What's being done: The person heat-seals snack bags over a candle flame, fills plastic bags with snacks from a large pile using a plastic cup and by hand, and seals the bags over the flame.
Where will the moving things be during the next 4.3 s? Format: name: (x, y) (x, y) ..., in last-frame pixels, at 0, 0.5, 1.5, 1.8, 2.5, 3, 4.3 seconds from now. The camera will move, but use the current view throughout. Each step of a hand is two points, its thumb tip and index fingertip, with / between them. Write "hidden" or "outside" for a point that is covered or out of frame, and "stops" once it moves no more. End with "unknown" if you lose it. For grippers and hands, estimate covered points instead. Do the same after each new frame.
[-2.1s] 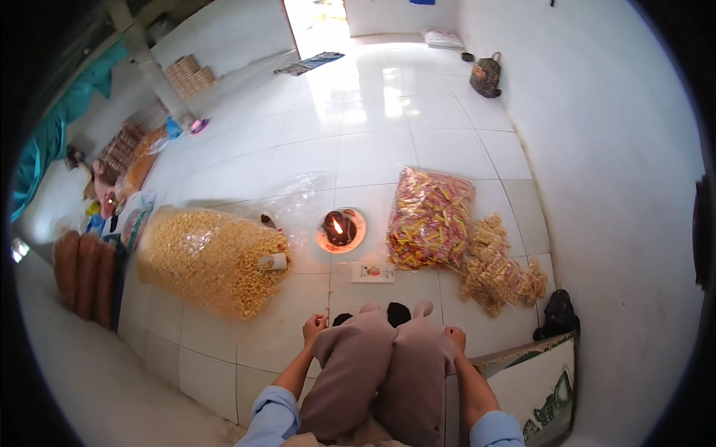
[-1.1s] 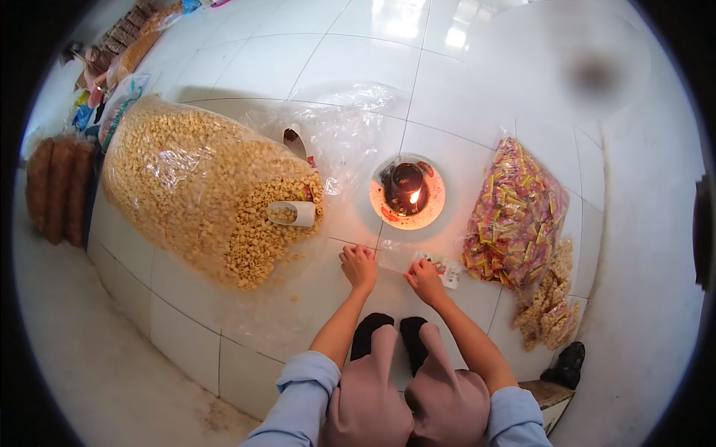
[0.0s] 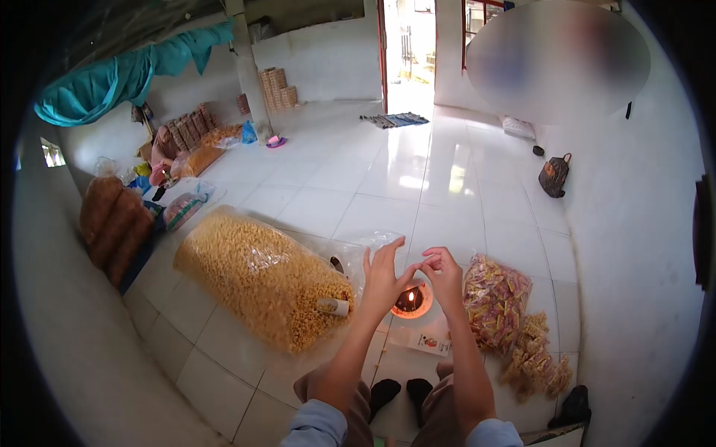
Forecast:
small clear plastic bag: (412, 268) (419, 280) (417, 278) (416, 274) (418, 284) (420, 287) (414, 288)
left hand: (412, 264)/(400, 239) (415, 272)/(412, 265) (408, 277)/(405, 272) (409, 277)/(406, 273) (411, 279)/(409, 272) (414, 289)/(413, 280) (397, 290)/(396, 288)
right hand: (419, 264)/(426, 255) (431, 267)/(437, 261) (432, 278)/(433, 274) (428, 279)/(431, 273) (430, 280)/(434, 277) (429, 287)/(423, 279) (452, 285)/(447, 280)

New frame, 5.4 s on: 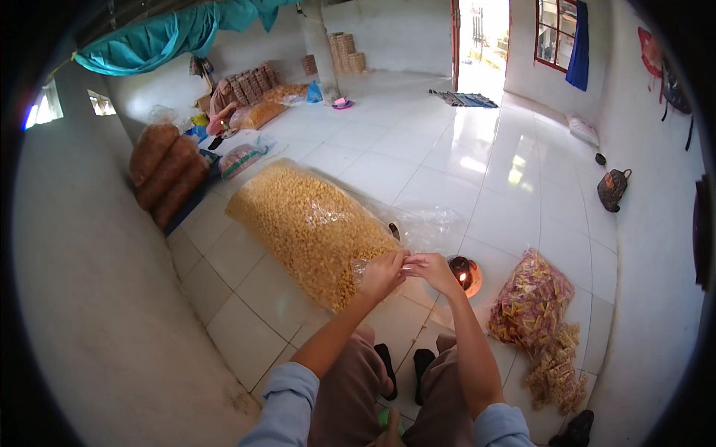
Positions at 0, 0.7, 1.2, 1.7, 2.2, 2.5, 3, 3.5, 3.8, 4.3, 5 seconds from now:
small clear plastic bag: (375, 268) (362, 274) (353, 295) (352, 292) (361, 264) (364, 255) (367, 261) (345, 265) (351, 264) (362, 261) (358, 265)
white plastic scoop cup: (385, 272) (385, 272) (378, 268) (380, 274) (378, 245) (377, 236) (365, 236) (380, 271) (376, 260) (368, 239) (370, 256)
left hand: (406, 276)/(407, 254) (377, 276)/(366, 265) (363, 294)/(352, 290) (364, 291)/(352, 288) (369, 264)/(359, 256) (371, 258)/(362, 246) (373, 263)/(365, 249) (354, 263)/(342, 252) (356, 264)/(345, 251) (368, 265)/(358, 250) (354, 261)/(352, 251)
right hand: (407, 266)/(403, 261) (410, 241)/(405, 241) (387, 281)/(391, 262) (388, 285)/(384, 267) (390, 255)/(388, 238) (394, 240)/(383, 224) (383, 238)/(370, 226) (391, 280)/(387, 264) (387, 269)/(385, 254) (384, 243)/(374, 229) (368, 258)/(368, 246)

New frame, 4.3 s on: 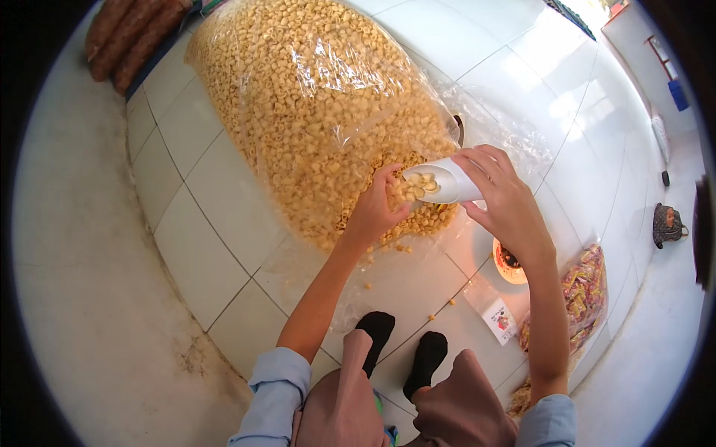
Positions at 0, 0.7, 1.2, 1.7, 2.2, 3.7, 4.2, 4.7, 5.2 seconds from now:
small clear plastic bag: (399, 194) (389, 201) (412, 194) (413, 194) (412, 193) (369, 206) (372, 204) (380, 197) (385, 199)
white plastic scoop cup: (442, 182) (423, 205) (435, 214) (435, 214) (435, 214) (421, 199) (421, 191) (431, 171) (418, 202)
left hand: (409, 206)/(396, 167) (384, 193)/(383, 165) (413, 216)/(407, 192) (413, 216)/(409, 195) (410, 213)/(396, 211) (389, 211)/(368, 195) (391, 210)/(367, 196) (399, 210)/(374, 190) (394, 209)/(382, 188)
right hand: (471, 201)/(462, 160) (417, 201)/(423, 172) (429, 187)/(432, 180) (432, 188)/(435, 182) (437, 188)/(440, 185) (443, 215)/(443, 187) (439, 210)/(438, 176) (466, 191)/(444, 155) (427, 215)/(433, 185)

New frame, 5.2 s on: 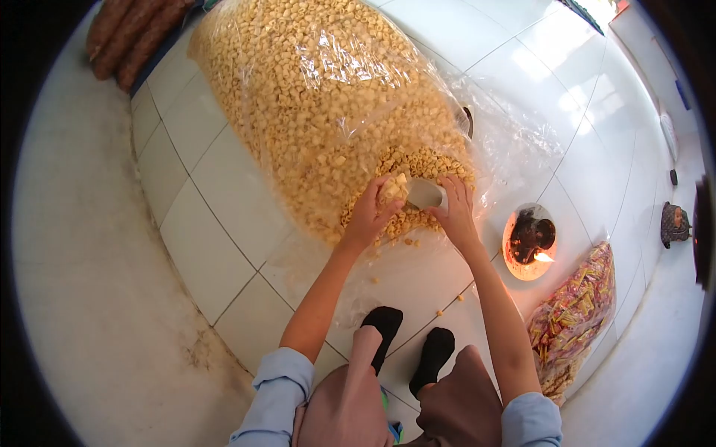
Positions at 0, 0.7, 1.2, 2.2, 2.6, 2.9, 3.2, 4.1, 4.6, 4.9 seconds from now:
small clear plastic bag: (393, 192) (604, 367) (622, 431) (554, 331) (609, 383) (628, 421) (621, 427) (618, 441) stops
red and yellow sachet: hidden hidden hidden (542, 331) (643, 391) hidden hidden hidden hidden hidden
left hand: (402, 203)/(390, 181) (599, 366)/(616, 326) (613, 438)/(635, 415) (551, 341)/(555, 327) (599, 394)/(615, 376) (615, 434)/(633, 414) (608, 438)/(629, 419) (604, 431)/(633, 404) (604, 434)/(638, 409) (601, 428)/(626, 406)
right hand: (436, 209)/(442, 178) (626, 364)/(663, 327) unknown

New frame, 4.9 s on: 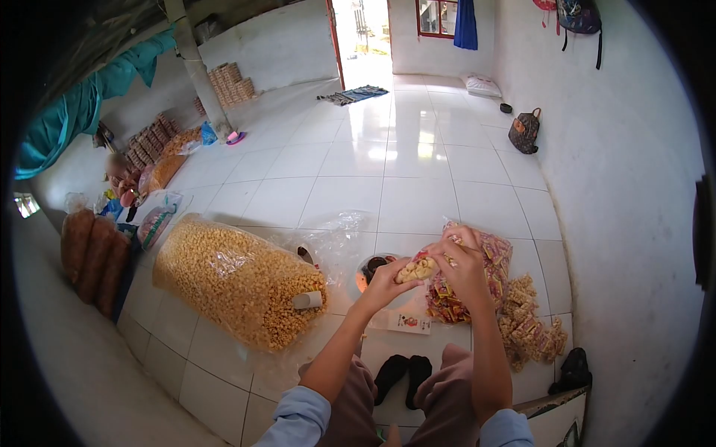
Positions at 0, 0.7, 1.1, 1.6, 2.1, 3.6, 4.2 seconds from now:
right hand: (433, 252)/(437, 252) (434, 256)/(437, 252) (431, 252)/(430, 246) (430, 258)/(432, 255) (422, 261)/(429, 252) (424, 259)/(429, 252) (417, 260)/(418, 249)

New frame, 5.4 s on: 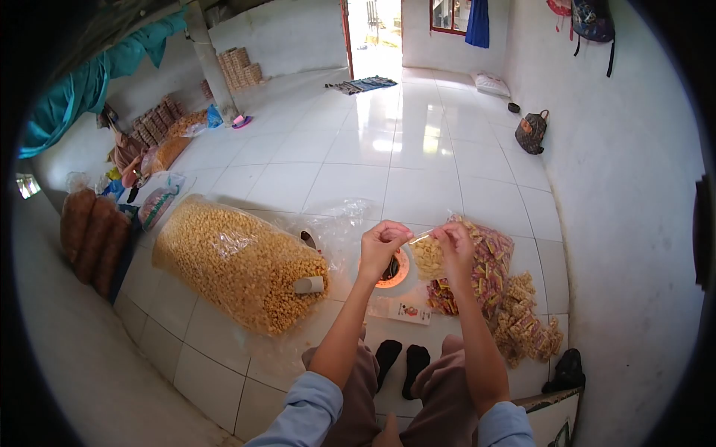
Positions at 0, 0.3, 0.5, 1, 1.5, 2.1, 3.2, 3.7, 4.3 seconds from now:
small clear plastic bag: (426, 255) (415, 256) (410, 251) (388, 245) (386, 258) (377, 261) (373, 260) (335, 263) (354, 261)
red and yellow sachet: hidden hidden hidden hidden (383, 259) (373, 259) (372, 259) (335, 259) (352, 258)
left hand: (409, 234)/(405, 230) (408, 233)/(401, 226) (404, 234)/(394, 227) (397, 238)/(386, 235) (375, 235)/(377, 235) (365, 232)/(364, 232) (361, 230)/(359, 231) (321, 232)/(320, 229) (337, 234)/(338, 232)
right hand: (438, 230)/(439, 232) (433, 238)/(442, 234) (402, 252)/(412, 236) (399, 241)/(400, 237) (397, 234)/(394, 232) (387, 232)/(388, 234) (382, 242)/(382, 236) (346, 239)/(346, 238) (362, 231)/(361, 229)

